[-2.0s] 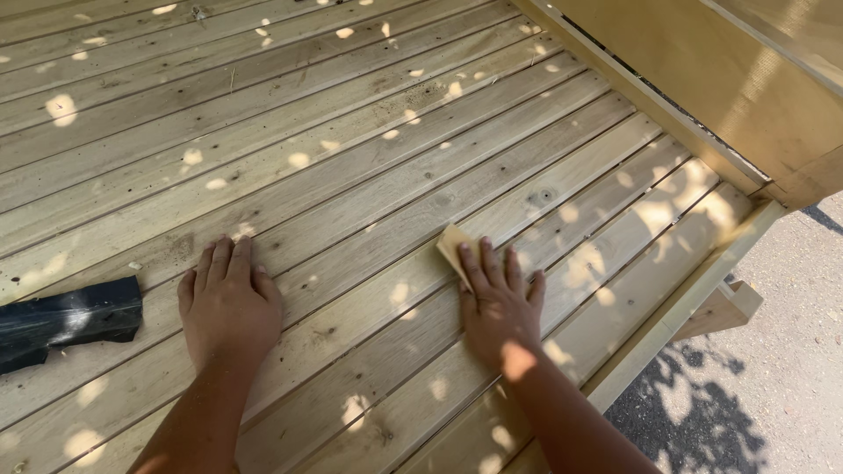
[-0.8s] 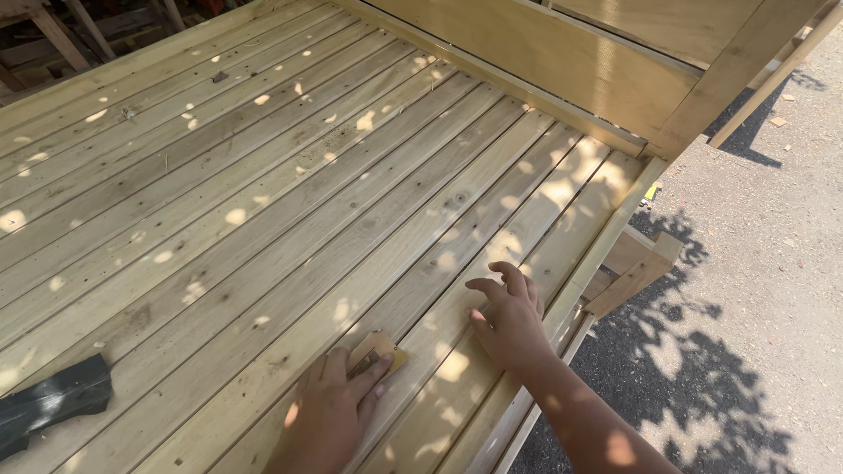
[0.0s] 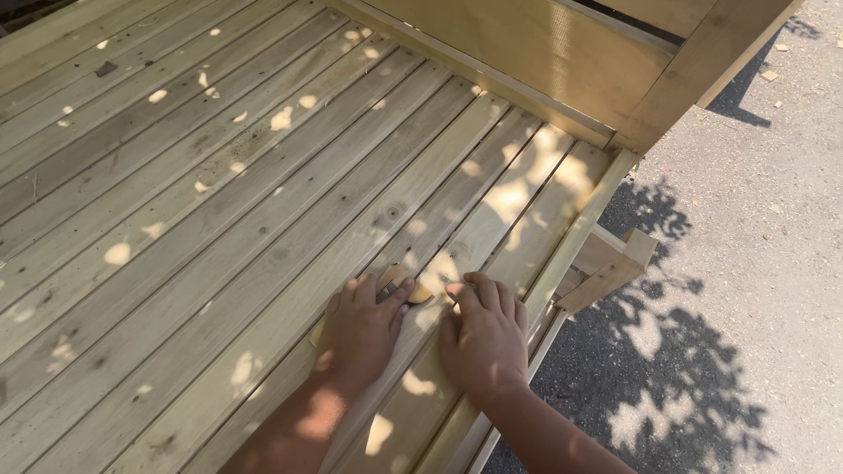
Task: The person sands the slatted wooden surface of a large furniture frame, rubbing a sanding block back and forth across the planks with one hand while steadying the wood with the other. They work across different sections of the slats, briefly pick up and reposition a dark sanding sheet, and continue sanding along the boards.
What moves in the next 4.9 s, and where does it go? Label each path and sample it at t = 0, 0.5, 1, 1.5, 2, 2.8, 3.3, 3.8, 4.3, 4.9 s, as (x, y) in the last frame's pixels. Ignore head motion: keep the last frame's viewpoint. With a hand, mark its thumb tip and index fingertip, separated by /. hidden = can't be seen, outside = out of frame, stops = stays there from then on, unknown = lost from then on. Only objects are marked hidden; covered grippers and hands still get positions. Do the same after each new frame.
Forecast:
tan folded sandpaper: (385, 294) (407, 263) (270, 425) (330, 372) (370, 305) (387, 243) (321, 328) (367, 351) (407, 318) (302, 462)
left hand: (407, 310)/(412, 281) (436, 275)/(435, 252) (291, 446)/(301, 399) (349, 390)/(356, 351) (391, 323)/(401, 292) (418, 236)/(419, 214) (339, 329)/(348, 301) (384, 375)/(404, 348) (438, 330)/(449, 303) outside/(340, 442)
right hand: (450, 315)/(454, 290) (456, 313)/(456, 285) (430, 343)/(445, 300) (441, 347)/(451, 306) (439, 350)/(450, 310) (429, 365)/(444, 321) (432, 360)/(443, 319) (457, 350)/(467, 306) (486, 359)/(526, 317) (483, 359)/(523, 315)

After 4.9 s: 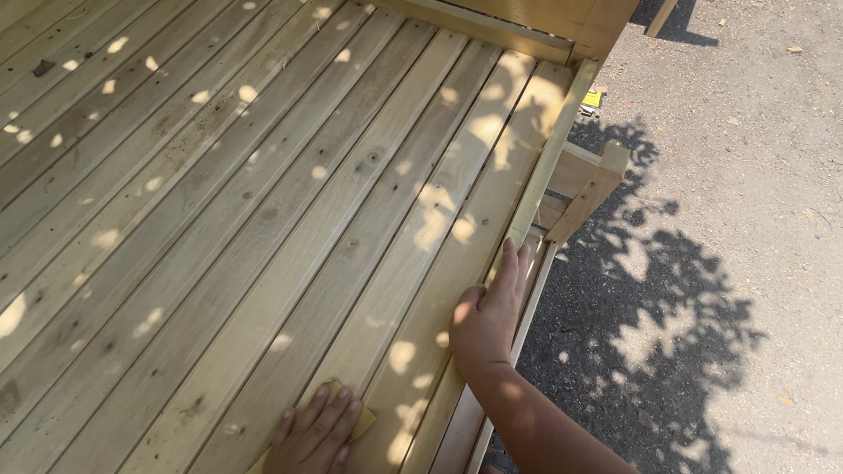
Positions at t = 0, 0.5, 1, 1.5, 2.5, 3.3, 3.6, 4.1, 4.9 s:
tan folded sandpaper: (327, 421) (432, 213) (374, 314) (383, 292) hidden (383, 397) (391, 389) (423, 307) (441, 255)
left hand: (348, 437)/(359, 396) (470, 206)/(470, 184) (407, 315)/(413, 284) (417, 296)/(425, 269) (415, 468)/(424, 435) (438, 400)/(453, 374) (434, 394)/(449, 363) (460, 302)/(478, 283) (490, 254)/(499, 232)
right hand: (482, 290)/(513, 241) (469, 301)/(511, 247) (461, 298)/(504, 247) (476, 274)/(516, 243) (511, 270)/(529, 245) (518, 264)/(534, 238) (512, 271)/(528, 245) (506, 272)/(520, 246) (501, 274)/(516, 244)

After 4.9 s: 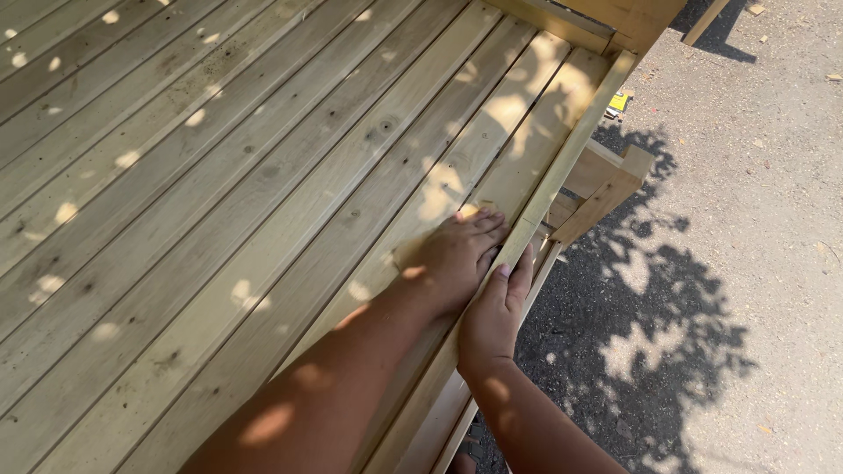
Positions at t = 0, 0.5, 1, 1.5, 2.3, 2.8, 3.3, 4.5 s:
tan folded sandpaper: (445, 240) (391, 329) (344, 323) (387, 199) (404, 224) (263, 386) (374, 208) (320, 128)
left hand: (496, 244)/(508, 223) (423, 340)/(436, 309) (372, 343)/(384, 303) (421, 206)/(428, 185) (446, 237)/(450, 215) (310, 378)/(305, 340) (412, 204)/(412, 177) (218, 280)/(185, 248)
right hand: (505, 267)/(524, 238) (503, 265)/(527, 242) (479, 263)/(507, 214) (445, 278)/(460, 231) (464, 234)/(471, 195) (410, 207)/(409, 159) (445, 139)/(456, 125) (326, 154)/(316, 112)

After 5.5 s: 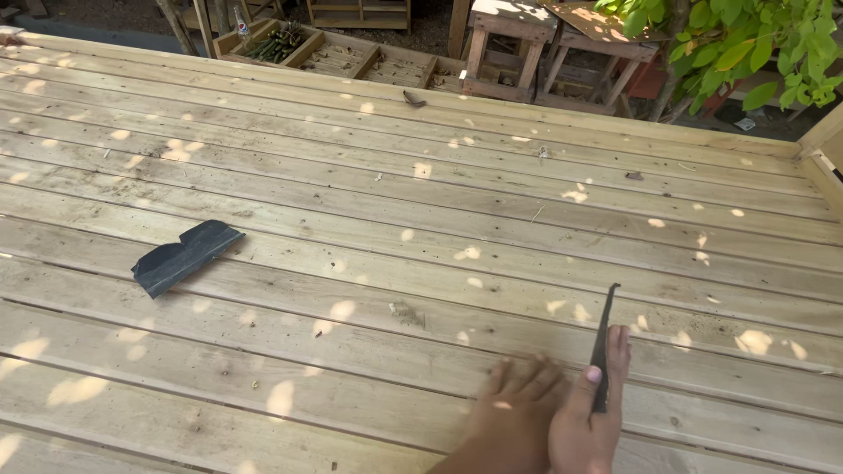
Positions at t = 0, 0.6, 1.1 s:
tan folded sandpaper: (603, 345) (583, 349) (549, 363)
left hand: (551, 442)/(560, 375) (439, 361)/(428, 300) (163, 352)/(120, 324)
right hand: (596, 367)/(615, 331) (573, 376)/(586, 337) (542, 393)/(551, 350)

